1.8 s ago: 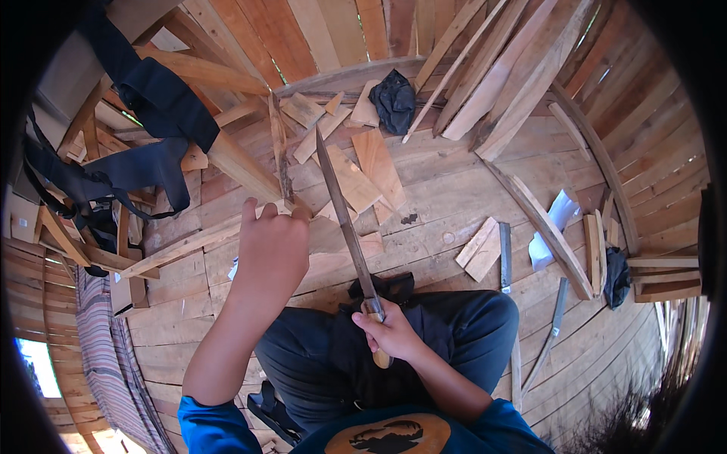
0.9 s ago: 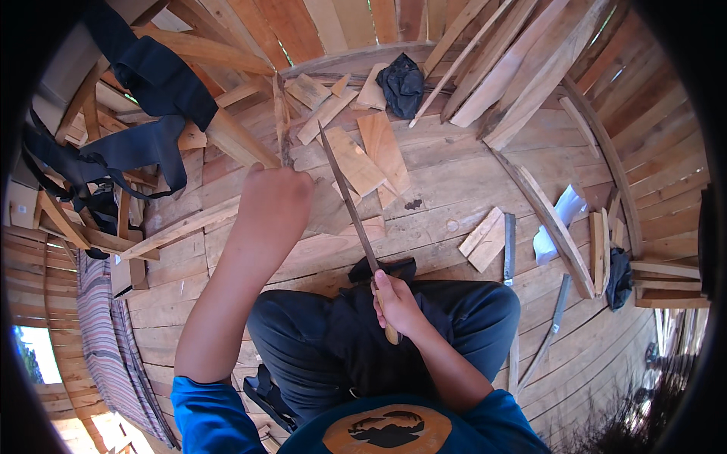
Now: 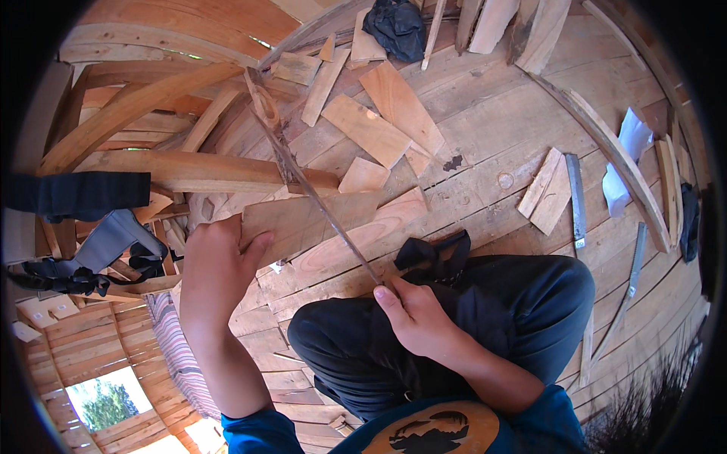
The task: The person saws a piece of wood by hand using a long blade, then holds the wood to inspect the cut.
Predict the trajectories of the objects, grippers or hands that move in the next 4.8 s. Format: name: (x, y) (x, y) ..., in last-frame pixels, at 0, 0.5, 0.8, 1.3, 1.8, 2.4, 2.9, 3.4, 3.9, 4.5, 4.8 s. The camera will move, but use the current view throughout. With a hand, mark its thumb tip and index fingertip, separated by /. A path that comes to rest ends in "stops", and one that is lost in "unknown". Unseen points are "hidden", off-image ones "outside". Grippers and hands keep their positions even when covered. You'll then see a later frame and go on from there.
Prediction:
flat wooden board: (304, 222) (307, 233) (306, 237) (305, 243) (313, 253) (318, 256) (316, 258) stops
machete with wooden handle: (338, 229) (330, 234) (317, 241) (300, 236) (297, 238) (297, 244) (331, 236) (329, 237) (337, 232) (335, 236) (341, 234)
left hand: (267, 238)/(241, 242) (266, 259)/(231, 275) (266, 263)/(231, 279) (267, 271)/(236, 287) (282, 290)/(256, 293) (288, 292)/(262, 282) stops
right hand: (377, 290)/(387, 305) (379, 294)/(392, 308) (371, 301)/(384, 313) (353, 298)/(369, 308) (354, 301)/(371, 308) (356, 310)/(374, 312) (371, 300)/(389, 308) (372, 297)/(387, 309) (378, 293)/(393, 301) (382, 288)/(398, 295) (387, 288)/(401, 296)

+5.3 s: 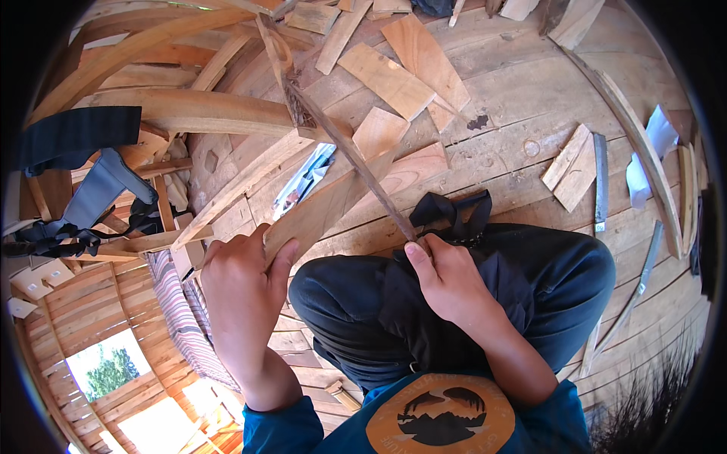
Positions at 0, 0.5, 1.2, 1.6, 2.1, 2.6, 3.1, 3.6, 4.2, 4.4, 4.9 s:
flat wooden board: (327, 208) (315, 230) (230, 418) (241, 410) (241, 398) (246, 395) (254, 388) (249, 388) (251, 396) stops
machete with wooden handle: (370, 182) (372, 197) (299, 322) (330, 307) (300, 303) (291, 305) (304, 295) (362, 277) (355, 278) (287, 321) (290, 303)
left hand: (293, 247)/(266, 232) (282, 268)/(254, 253) (229, 442)/(193, 421) (235, 440)/(197, 418) (218, 429)/(179, 407) (220, 439)/(184, 424) (220, 432)/(185, 416) (216, 436)/(179, 419) (222, 440)/(185, 426) (217, 442)/(179, 422) (219, 431)/(183, 415)
right hand: (410, 246)/(422, 257) (414, 269)/(432, 277) (389, 419)/(411, 413) (403, 393)/(418, 397) (380, 385)/(396, 384) (370, 395)/(388, 386) (379, 380)/(397, 370) (411, 370)/(423, 370) (402, 359)/(416, 361) (379, 397)/(398, 387) (373, 381)/(391, 377)

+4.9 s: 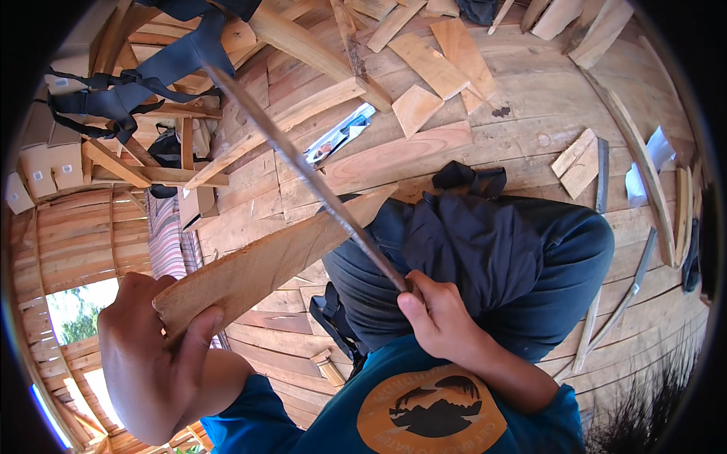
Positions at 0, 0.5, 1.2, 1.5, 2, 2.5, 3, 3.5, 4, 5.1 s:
flat wooden board: (275, 262) (273, 260) (271, 261) (275, 260) (274, 272) (271, 271) (246, 168) (398, 115) (403, 141) (396, 141)
machete with wooden handle: (329, 201) (342, 195) (380, 185) (346, 193) (360, 189) (433, 191) (471, 164) (504, 123) (462, 130) (520, 110)
left hand: (220, 308)/(181, 277) (215, 308)/(182, 280) (212, 317)/(181, 284) (216, 316)/(184, 282) (231, 330)/(196, 295) (224, 327)/(184, 291) (192, 198)/(163, 133) (364, 126)/(357, 105) (372, 163)/(361, 156) (349, 191)/(348, 173)
right hand: (399, 292)/(412, 301) (402, 281)/(417, 285) (424, 285)/(429, 304) (406, 280)/(417, 294) (405, 297)/(430, 300) (451, 272)/(468, 280) (471, 262)/(485, 271) (488, 221)/(501, 230) (470, 219)/(482, 222) (530, 157)/(538, 160)

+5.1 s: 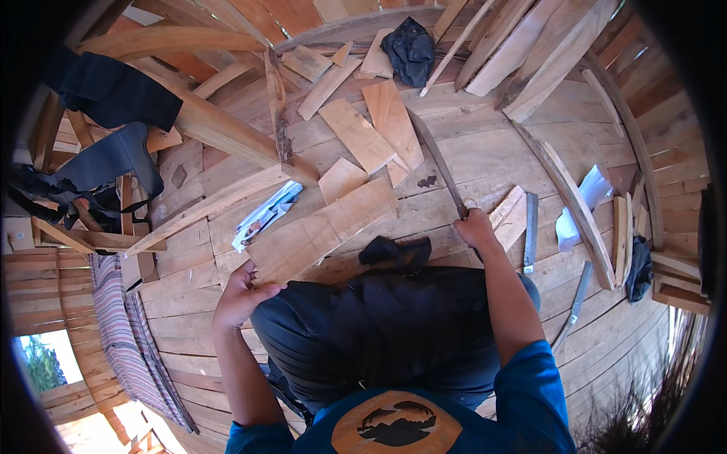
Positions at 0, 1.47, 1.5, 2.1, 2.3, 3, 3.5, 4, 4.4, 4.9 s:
flat wooden board: (321, 230) (409, 219) (414, 216) (389, 200) (375, 196) (378, 197) (381, 198) (380, 202) (364, 212) (364, 210)
long-handled pruning saw: (528, 268) (528, 268) (528, 268) (528, 268) (528, 268) (529, 267) (567, 308) (427, 241) (390, 229) (402, 234)
left hand: (279, 285)/(277, 264) (380, 252)/(353, 195) (384, 252)/(362, 201) (358, 226)/(350, 216) (349, 223)/(342, 217) (348, 230)/(340, 214) (348, 233)/(345, 218) (358, 230)/(349, 219) (360, 204)/(350, 203) (359, 205)/(348, 196)
right hand: (456, 220)/(465, 220) (429, 220)/(430, 215) (434, 218)/(436, 212) (545, 275)/(553, 269) (529, 307)/(537, 300) (531, 315)/(537, 313) (557, 306)/(555, 315) (485, 310)/(479, 304) (452, 299)/(448, 294) (453, 301)/(451, 298)

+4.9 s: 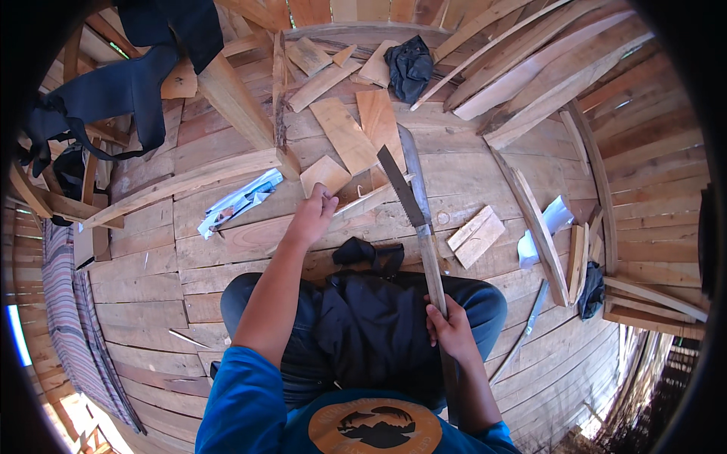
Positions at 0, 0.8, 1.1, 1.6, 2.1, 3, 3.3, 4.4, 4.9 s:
flat wooden board: (345, 209) (348, 214) (348, 212) (349, 213) (346, 214) (268, 333) (274, 333) (283, 321) (284, 318)
long-handled pruning saw: (423, 230) (407, 224) (415, 230) (416, 222) (408, 218) (368, 380) (352, 374) (296, 321) (303, 321)
left hand: (342, 203)/(331, 193) (340, 224)/(340, 213) (341, 224)/(340, 213) (338, 223)/(342, 210) (336, 220)/(341, 210) (243, 357)/(244, 346) (256, 355)/(258, 341) (262, 348)/(262, 330) (262, 349)/(264, 328)
right hand: (431, 305)/(426, 302) (434, 295)/(437, 301) (440, 301)/(444, 306) (446, 298)/(450, 303) (443, 293)/(447, 297) (434, 401)/(437, 397) (423, 399)/(428, 395) (399, 358)/(404, 355) (410, 357)/(415, 352)

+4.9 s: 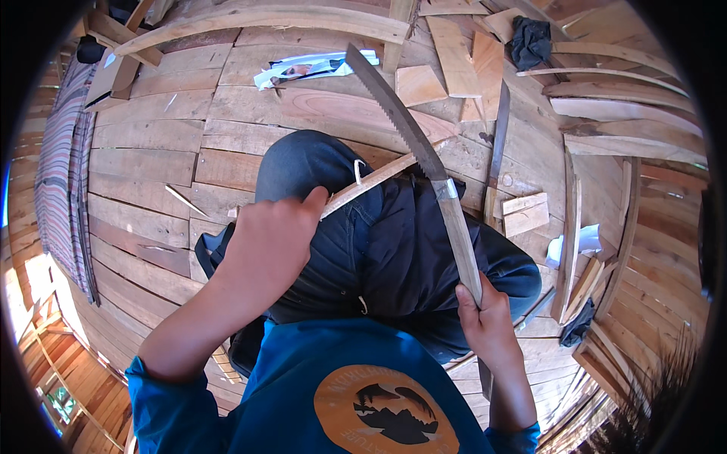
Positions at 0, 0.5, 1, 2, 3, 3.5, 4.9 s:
flat wooden board: (344, 196) (337, 189) (340, 190) (341, 185) (350, 185) (351, 187) (348, 181)
long-handled pruning saw: (445, 190) (437, 165) (432, 168) (464, 206) (488, 238) (482, 231) (482, 212)
left hand: (298, 226)/(313, 200) (301, 214)/(308, 185) (302, 217)/(308, 188) (309, 216)/(309, 181) (310, 209)/(317, 178) (311, 210)/(323, 182) (320, 213)/(320, 176)
right hand: (462, 294)/(463, 292) (448, 272)/(451, 272) (453, 278)/(456, 275) (466, 303)/(469, 300) (478, 317)/(477, 316) (477, 314)/(478, 309) (482, 302)/(484, 296)

